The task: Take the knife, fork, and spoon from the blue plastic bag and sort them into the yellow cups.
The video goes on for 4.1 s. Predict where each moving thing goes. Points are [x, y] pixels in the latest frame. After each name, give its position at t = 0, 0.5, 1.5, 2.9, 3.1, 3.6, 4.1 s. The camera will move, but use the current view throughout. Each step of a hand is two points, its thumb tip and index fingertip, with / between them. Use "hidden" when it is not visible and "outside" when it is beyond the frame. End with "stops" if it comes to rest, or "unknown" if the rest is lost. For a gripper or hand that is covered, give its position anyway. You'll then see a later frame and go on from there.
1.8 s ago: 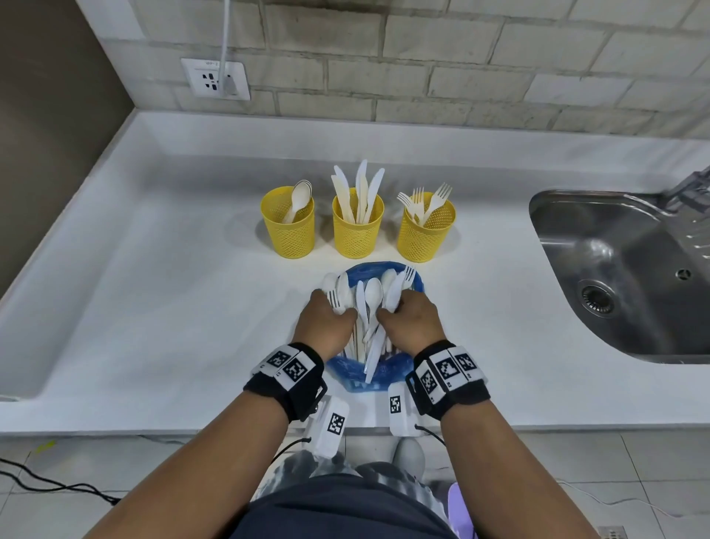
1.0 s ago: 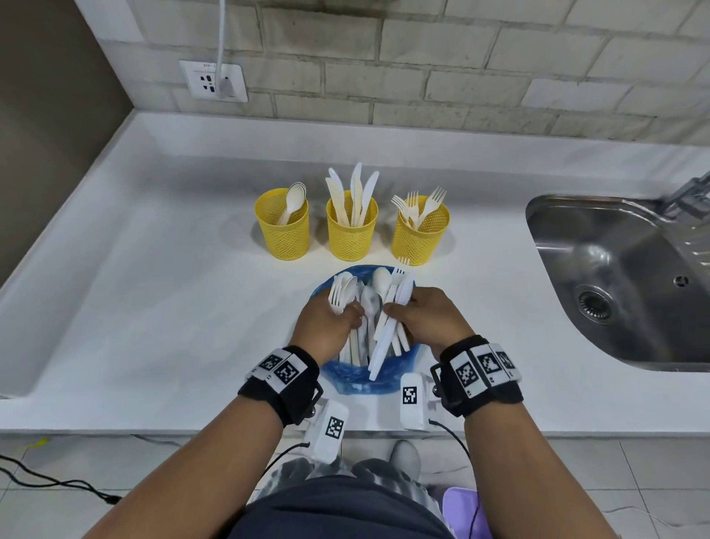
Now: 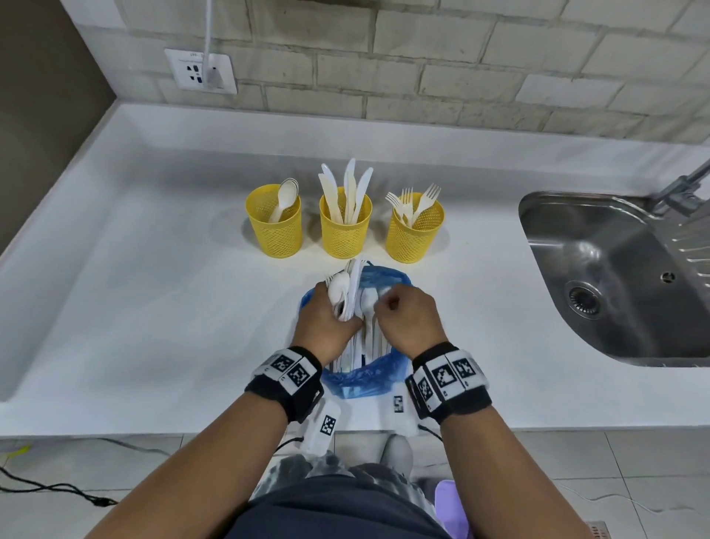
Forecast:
bunch of mixed white plastic cutlery: [347, 296] [353, 294] [345, 284] [338, 280] [348, 277] [345, 284] [377, 274]
left hand: [359, 316]/[343, 297] [361, 310]/[347, 293] [357, 300]/[354, 296] [354, 283]/[352, 282] [372, 268]/[375, 276] [368, 283]/[362, 286] [390, 294]/[377, 260]
right hand: [381, 303]/[385, 317] [387, 316]/[402, 321] [391, 298]/[387, 299] [402, 294]/[393, 314] [382, 281]/[368, 297] [384, 292]/[373, 302] [384, 268]/[368, 256]

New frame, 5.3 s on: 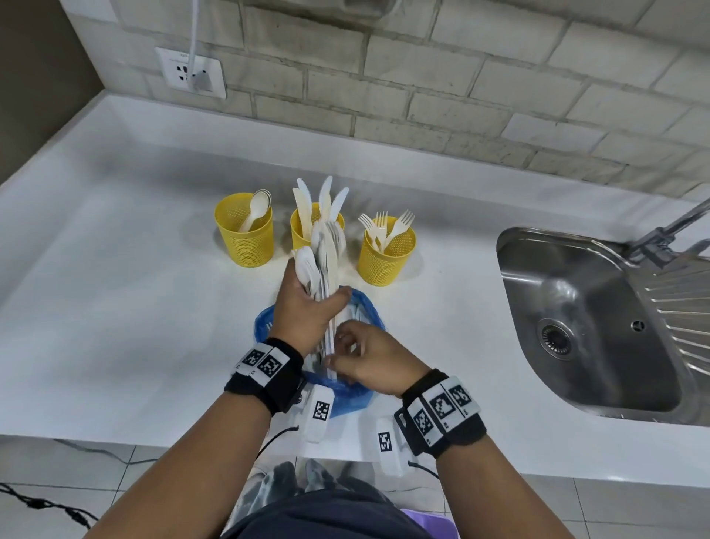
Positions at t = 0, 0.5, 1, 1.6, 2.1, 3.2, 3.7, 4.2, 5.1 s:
bunch of mixed white plastic cutlery: [323, 276] [331, 250] [342, 265] [318, 255] [294, 264] [265, 256] [305, 249] [309, 251] [222, 240]
left hand: [347, 291]/[325, 264] [356, 269]/[328, 237] [386, 295]/[348, 253] [342, 272]/[330, 239] [316, 288]/[308, 247] [298, 269]/[288, 237] [338, 258]/[321, 235] [339, 263]/[332, 231] [264, 262]/[248, 229]
right hand: [325, 359]/[331, 347] [321, 317]/[322, 308] [354, 291]/[329, 264] [353, 274]/[337, 258] [313, 258]/[303, 243] [289, 214]/[269, 183] [365, 256]/[354, 224] [343, 254]/[344, 226] [286, 208]/[275, 215]

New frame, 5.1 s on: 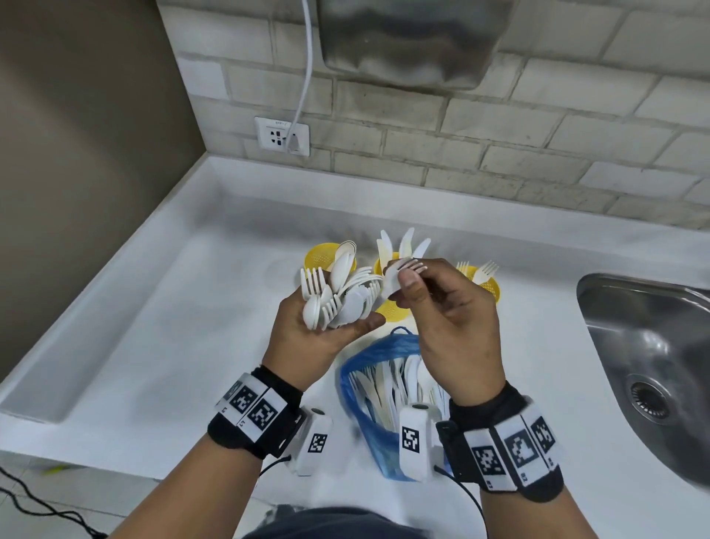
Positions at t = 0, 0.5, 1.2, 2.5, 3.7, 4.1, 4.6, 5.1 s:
bunch of mixed white plastic cutlery: [338, 299] [333, 284] [349, 292] [350, 296] [363, 307] [358, 301] [341, 281] [339, 279]
bunch of white plastic forks: [397, 278] [403, 249] [418, 256] [409, 243] [457, 235] [437, 236] [441, 248] [394, 257]
left hand: [375, 321]/[365, 290] [368, 304]/[356, 272] [394, 308]/[388, 295] [383, 313]/[386, 298] [390, 329]/[386, 325] [383, 319]/[380, 322] [370, 294]/[363, 299] [360, 290]/[363, 295]
right hand: [405, 272]/[396, 279] [408, 253]/[391, 269] [398, 276]/[388, 266] [412, 254]/[392, 260] [470, 234]/[462, 234] [454, 239]/[450, 222] [436, 246]/[420, 251] [357, 289]/[374, 282]

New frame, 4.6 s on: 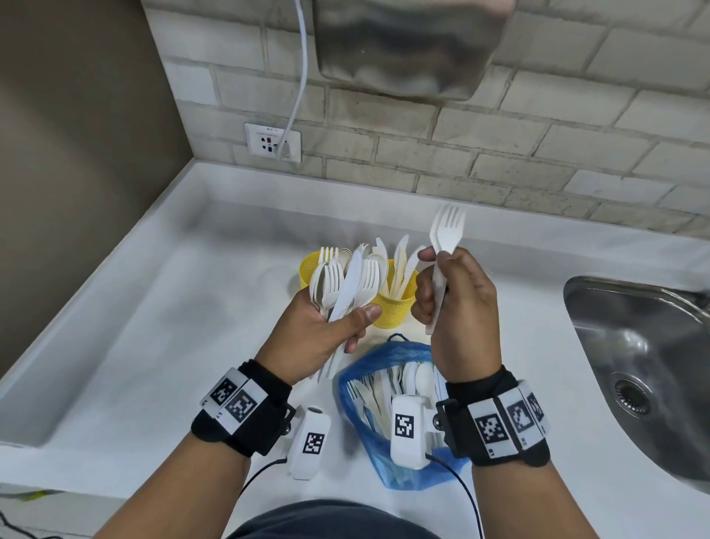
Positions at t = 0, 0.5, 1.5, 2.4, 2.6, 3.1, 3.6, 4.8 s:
bunch of mixed white plastic cutlery: [344, 292] [341, 290] [343, 280] [346, 285] [343, 280] [345, 281] [343, 279] [352, 275]
bunch of white plastic forks: [443, 258] [397, 268] [407, 265] [418, 261] [404, 263] [420, 262] [454, 244] [401, 258]
left hand: [373, 305]/[367, 310] [362, 301]/[366, 307] [372, 291]/[357, 279] [371, 299]/[360, 288] [373, 297]/[359, 285] [372, 292]/[362, 272] [369, 289]/[354, 277] [348, 297]/[337, 272]
right hand: [438, 257]/[422, 261] [360, 300]/[377, 293] [373, 277]/[378, 287] [389, 270]/[386, 279] [376, 273]/[376, 292] [404, 260]/[383, 265] [400, 264]/[406, 262] [377, 270]/[379, 274]

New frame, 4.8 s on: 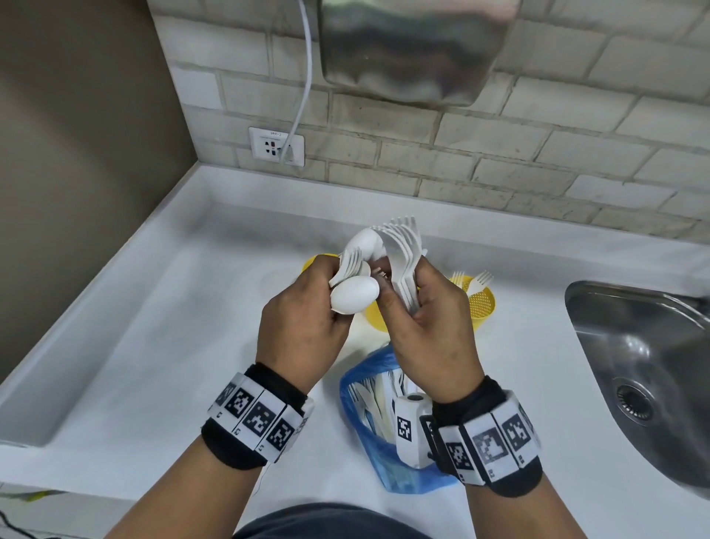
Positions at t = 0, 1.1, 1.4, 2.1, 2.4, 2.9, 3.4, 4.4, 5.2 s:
bunch of mixed white plastic cutlery: [355, 278] [349, 269] [363, 275] [377, 291] [372, 293] [364, 296] [370, 292] [344, 292] [334, 300]
bunch of white plastic forks: [404, 261] [450, 277] [435, 263] [523, 257] [477, 248] [426, 256] [445, 256] [471, 276] [473, 241]
left hand: [351, 299]/[340, 274] [367, 283]/[338, 270] [377, 290]/[351, 271] [364, 307]/[363, 277] [352, 313]/[356, 282] [353, 312]/[352, 282] [358, 313]/[354, 278] [369, 305]/[382, 309] [358, 282]/[371, 289]
right hand: [379, 273]/[382, 277] [398, 266]/[413, 272] [387, 261]/[381, 262] [509, 242]/[492, 250] [412, 253]/[414, 264] [369, 280]/[382, 279] [391, 269]/[403, 261] [467, 255]/[446, 266] [432, 227]/[428, 235]

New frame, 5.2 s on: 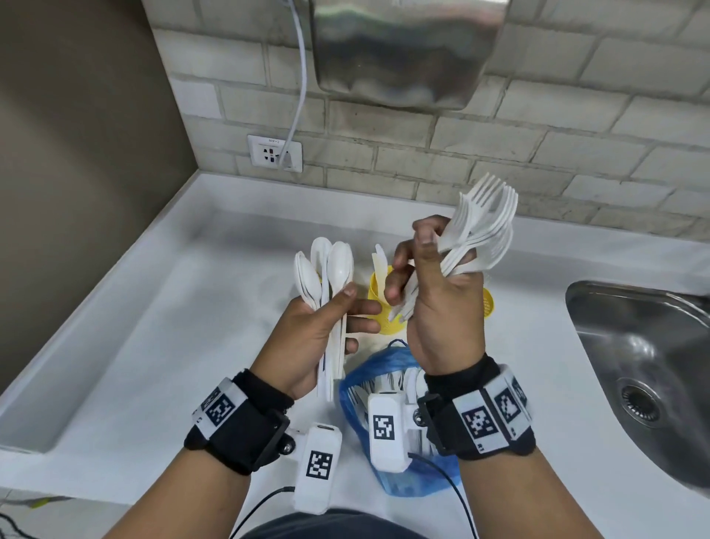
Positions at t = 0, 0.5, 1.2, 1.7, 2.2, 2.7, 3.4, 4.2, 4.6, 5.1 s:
bunch of mixed white plastic cutlery: [330, 302] [332, 316] [335, 311] [353, 319] [378, 320] [404, 322] [433, 332] [447, 319] [450, 317] [457, 316]
bunch of white plastic forks: [464, 241] [413, 273] [472, 288] [537, 288] [488, 283] [476, 295] [480, 292] [480, 292] hidden hidden
left hand: [353, 285]/[367, 291] [357, 294]/[374, 300] [359, 298]/[369, 300] [377, 310]/[387, 316] [400, 314]/[410, 318] [425, 317]/[431, 324] [454, 322]/[458, 326] [472, 311]/[474, 311] [476, 315]/[475, 312] [484, 320]/[484, 317]
right hand: [423, 229]/[420, 236] [372, 264]/[371, 275] [425, 274]/[425, 293] [506, 270]/[500, 287] [464, 279]/[473, 296] [453, 292]/[466, 292] [477, 277]/[476, 269] [499, 277]/[484, 268] [492, 291]/[494, 287] [491, 286]/[501, 283]

